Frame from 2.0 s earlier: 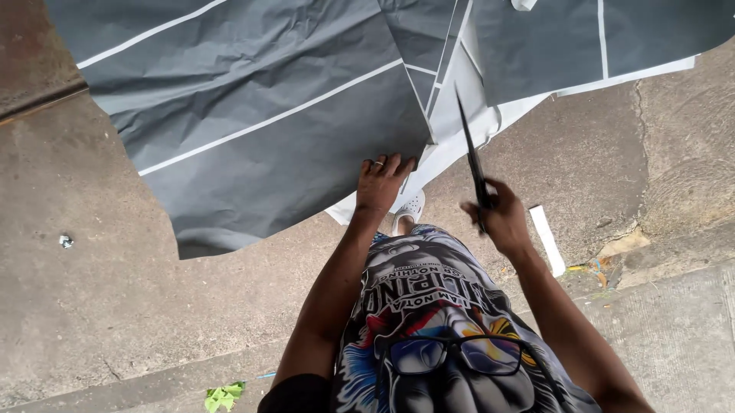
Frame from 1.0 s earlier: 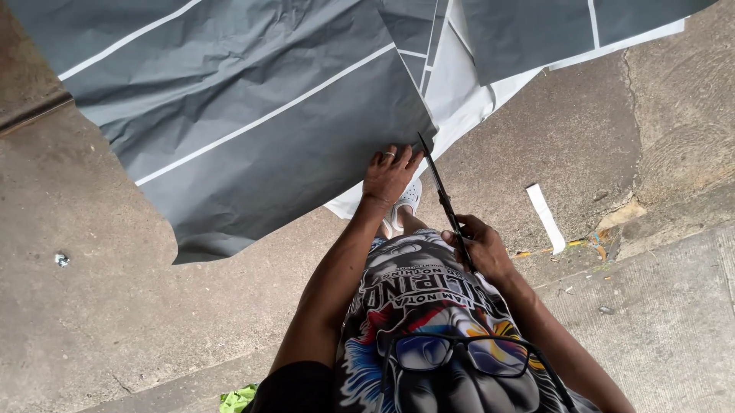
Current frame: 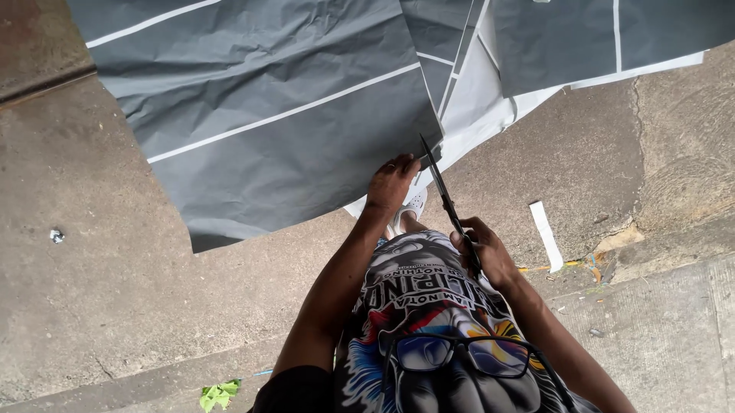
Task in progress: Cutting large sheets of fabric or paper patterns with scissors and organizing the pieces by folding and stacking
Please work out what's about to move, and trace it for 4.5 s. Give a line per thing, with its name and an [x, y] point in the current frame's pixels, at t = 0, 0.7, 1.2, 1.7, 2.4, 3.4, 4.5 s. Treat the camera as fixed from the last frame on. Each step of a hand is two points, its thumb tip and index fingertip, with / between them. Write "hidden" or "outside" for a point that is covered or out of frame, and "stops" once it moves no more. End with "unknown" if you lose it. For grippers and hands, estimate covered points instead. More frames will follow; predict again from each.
large black scissors: [449, 204] [444, 207] [437, 178] [417, 117] [414, 35] [547, 13] [487, 136]
gray white-striped pattern sheet with white back: [264, 103] [268, 107] [278, 109] [273, 102] [273, 122] [333, 103] [267, 120]
left hand: [413, 169]/[418, 162] [415, 173]/[423, 159] [413, 199]/[431, 182] [401, 210]/[428, 198] [353, 307]/[397, 285] [235, 314]/[255, 305] [245, 229]/[246, 232]
right hand: [451, 235]/[455, 228] [439, 237]/[448, 227] [425, 199]/[435, 194] [407, 135]/[420, 136] [398, 36]/[405, 59] [527, 27]/[542, 10] [459, 163]/[483, 157]

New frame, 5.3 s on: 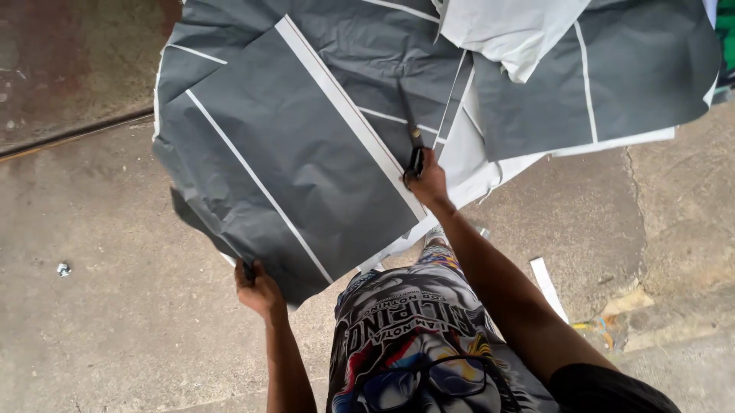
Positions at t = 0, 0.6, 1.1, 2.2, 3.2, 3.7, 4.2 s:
large black scissors: [415, 138] [581, 24] [527, 26] [516, 226] [500, 202] [480, 152] [470, 106]
gray white-striped pattern sheet with white back: [287, 172] [301, 95] [303, 103] [312, 142] [308, 149] [311, 151] [319, 162]
left hand: [259, 261]/[243, 258] [296, 205]/[272, 200] [300, 177]/[252, 163] [461, 211]/[485, 200] [468, 224]/[489, 206] [465, 235]/[489, 217] [454, 259]/[488, 246]
right hand: [407, 176]/[422, 151] [544, 54]/[570, 52] [507, 73]/[520, 63] [509, 262]/[519, 254] [493, 226]/[501, 223] [473, 170]/[482, 173] [458, 120]/[471, 128]

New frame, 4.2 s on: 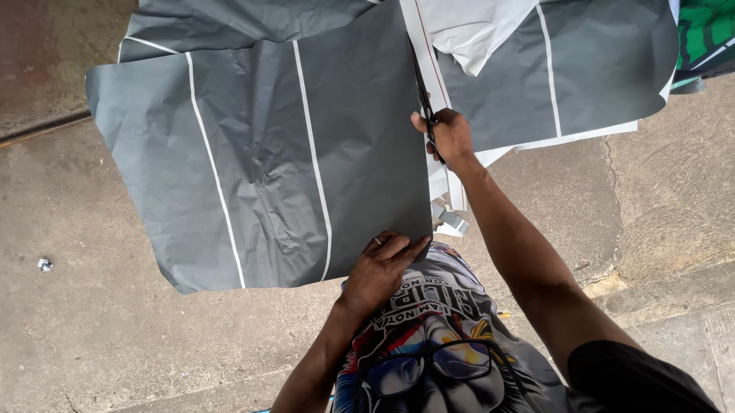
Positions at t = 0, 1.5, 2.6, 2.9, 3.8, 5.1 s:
large black scissors: [425, 101] [529, 0] [507, 24] outside [320, 64] [484, 30]
gray white-striped pattern sheet with white back: [264, 161] [414, 9] [340, 95] [353, 84] [307, 159] [352, 144]
left hand: [402, 255]/[432, 242] [362, 113]/[366, 99] [374, 135]/[353, 106] [388, 114]/[365, 95] [364, 262]/[373, 263] [317, 289]/[314, 280]
right hand: [412, 115]/[428, 123] [507, 42]/[524, 30] [515, 74]/[518, 59] [521, 71]/[543, 24] [361, 97]/[350, 73] [490, 77]/[495, 59]

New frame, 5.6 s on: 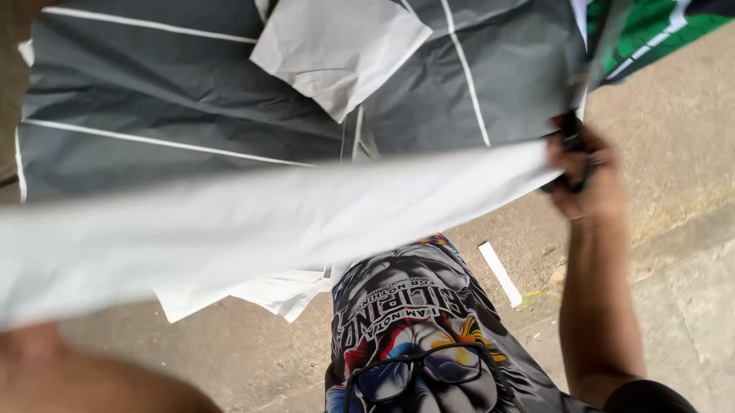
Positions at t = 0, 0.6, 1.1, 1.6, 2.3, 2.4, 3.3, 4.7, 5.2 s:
large black scissors: [583, 86] [716, 203] [568, 149] [558, 154] [456, 147] [433, 148] [369, 129] stops
gray white-striped pattern sheet with white back: [281, 224] [544, 23] [535, 43] [507, 50] stops
white and gray paper scrap: [339, 52] [339, 52] [339, 52] [339, 52] [260, 94] [241, 132] [272, 204] [313, 225] [305, 213]
right hand: [550, 157]/[561, 129] [674, 215]/[680, 211] [519, 185]/[540, 178] [519, 196]/[539, 185] [451, 191]/[468, 177] [431, 186]/[449, 173] [334, 190]/[340, 183] [332, 241]/[329, 226] [324, 285]/[325, 190]

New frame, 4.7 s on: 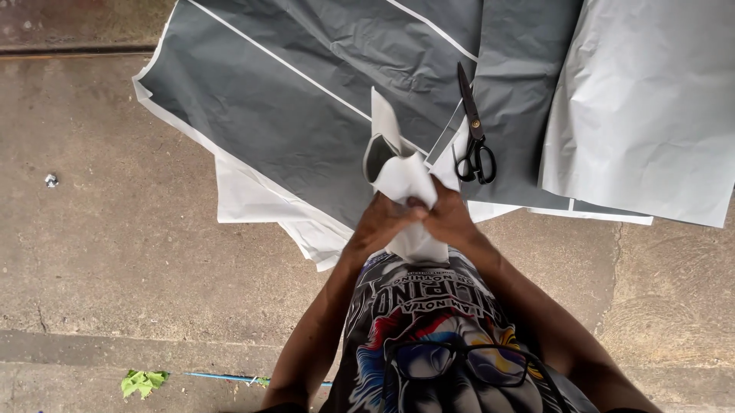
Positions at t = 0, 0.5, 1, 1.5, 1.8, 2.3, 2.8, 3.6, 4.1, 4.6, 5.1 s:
white and gray paper scrap: [402, 184] [410, 166] [430, 214] [431, 183] [394, 213] [335, 229] [294, 244] hidden hidden hidden hidden
gray white-striped pattern sheet with white border: [322, 80] [322, 80] [322, 80] [322, 80] [322, 80] [322, 80] [322, 80] [322, 80] [322, 80] [339, 88] [342, 95]
left hand: [425, 202]/[401, 175] [418, 183]/[413, 170] [447, 203]/[449, 176] [453, 169]/[420, 134] [407, 199]/[386, 167] [320, 244]/[309, 210] [284, 231]/[296, 202] outside [329, 201]/[318, 204] [340, 214]/[326, 229] [337, 213]/[325, 228]
right hand: [410, 206]/[412, 192] [400, 236]/[437, 154] [433, 265]/[416, 228] [425, 247]/[411, 209] [423, 246]/[405, 228] [357, 240]/[342, 216] [224, 293]/[220, 275] [441, 212]/[435, 149] [473, 208]/[486, 185] [471, 163]/[479, 147] [473, 164]/[486, 140]

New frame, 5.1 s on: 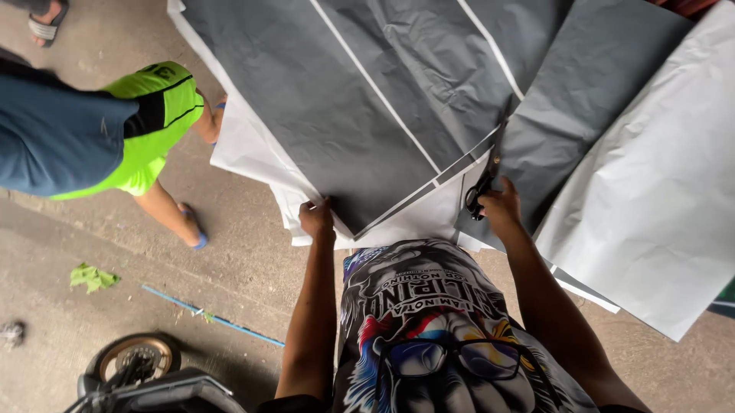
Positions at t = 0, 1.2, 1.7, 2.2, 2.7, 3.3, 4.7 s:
large black scissors: [491, 166] [509, 139] [623, 96] [668, 204] [522, 260] [319, 270] [308, 190]
gray white-striped pattern sheet with white border: [373, 92] [289, 138] [313, 151] [464, 122] [477, 137] [405, 196] [385, 154]
left hand: [330, 194]/[314, 203] [95, 248]/[92, 225] [118, 219]/[77, 215] [290, 166]/[276, 168] [314, 201]/[293, 170] [318, 220]/[315, 198] [317, 238]/[314, 210]
right hand: [475, 197]/[497, 177] [476, 173]/[492, 167] [571, 150]/[596, 131] [634, 219]/[657, 216] [522, 267]/[516, 264] [321, 307]/[329, 299] [306, 212]/[314, 218]

